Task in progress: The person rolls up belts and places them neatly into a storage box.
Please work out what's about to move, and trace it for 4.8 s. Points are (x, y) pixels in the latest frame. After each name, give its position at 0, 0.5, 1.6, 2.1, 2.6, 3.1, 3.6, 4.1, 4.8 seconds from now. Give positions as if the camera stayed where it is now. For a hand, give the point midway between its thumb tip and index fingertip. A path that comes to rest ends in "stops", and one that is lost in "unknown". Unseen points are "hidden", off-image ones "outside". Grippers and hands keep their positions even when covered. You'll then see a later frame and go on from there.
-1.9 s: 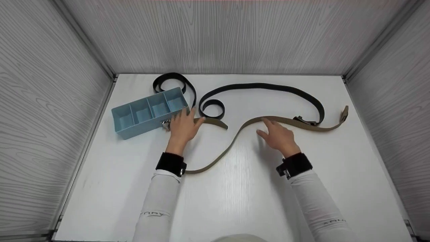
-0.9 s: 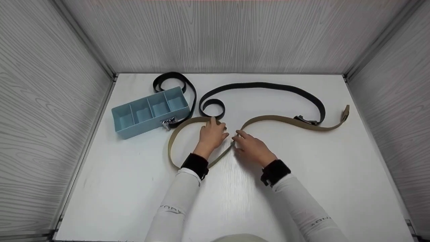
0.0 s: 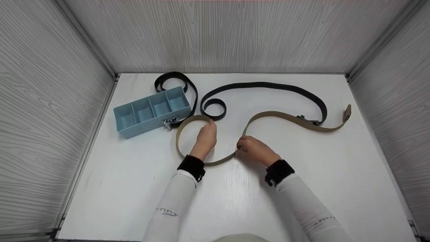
tan canvas belt: (244, 133) (252, 128) (251, 125) (271, 119) (261, 124) (250, 121) (255, 121) stops
left hand: (210, 123) (209, 145) (210, 146) (196, 143) (206, 143) (207, 143) (208, 147) (211, 148) (214, 151)
right hand: (235, 148) (244, 138) (242, 145) (263, 134) (240, 148) (232, 156) (240, 149) (240, 146) (232, 144)

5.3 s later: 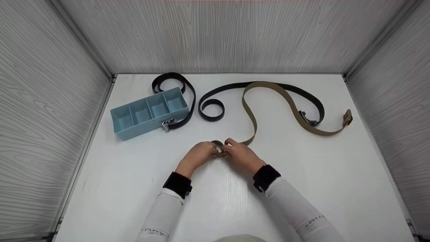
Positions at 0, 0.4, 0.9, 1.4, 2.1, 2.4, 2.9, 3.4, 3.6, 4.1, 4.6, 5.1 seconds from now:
tan canvas belt: (253, 121) (252, 120) (249, 119) (239, 119) stops
left hand: (214, 153) (214, 148) (211, 145) (214, 144) (214, 144) (211, 145) (211, 144) (213, 142) (213, 141) (213, 142) (210, 143) (214, 143)
right hand: (221, 148) (220, 150) (218, 153) (220, 155) stops

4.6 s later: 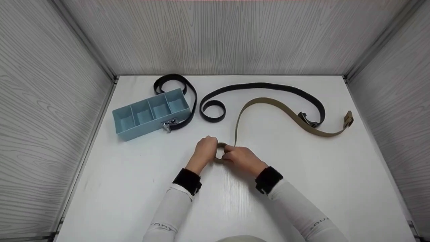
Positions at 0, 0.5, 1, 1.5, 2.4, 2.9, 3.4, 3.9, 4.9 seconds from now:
tan canvas belt: (238, 121) (238, 121) (239, 121) (240, 122) (243, 124) (242, 126) (241, 128) (242, 132) (240, 137)

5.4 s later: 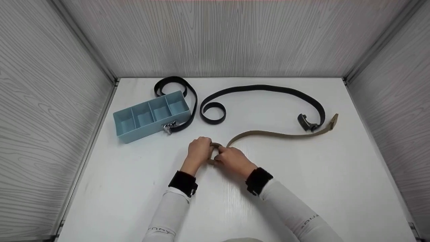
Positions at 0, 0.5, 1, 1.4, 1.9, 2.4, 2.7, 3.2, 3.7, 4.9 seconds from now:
tan canvas belt: (239, 136) (241, 142) (241, 140) (242, 141) (243, 143) (242, 142) (248, 146) (245, 145) (244, 145) (237, 159)
right hand: (214, 158) (216, 158) (218, 157) (221, 159) (221, 157) (221, 159) (222, 158) (219, 158) (219, 157) (261, 144)

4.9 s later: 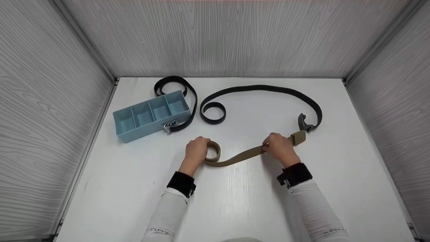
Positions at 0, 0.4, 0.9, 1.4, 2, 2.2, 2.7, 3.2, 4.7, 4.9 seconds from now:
tan canvas belt: (236, 159) (236, 165) (235, 165) (234, 168) (230, 161) (228, 155) (227, 153) stops
left hand: (206, 141) (208, 142) (213, 146) (221, 142) (223, 143) (223, 144) (214, 145) (221, 142) (216, 146) (217, 145)
right hand: (261, 144) (262, 146) (257, 135) (247, 142) (228, 157) stops

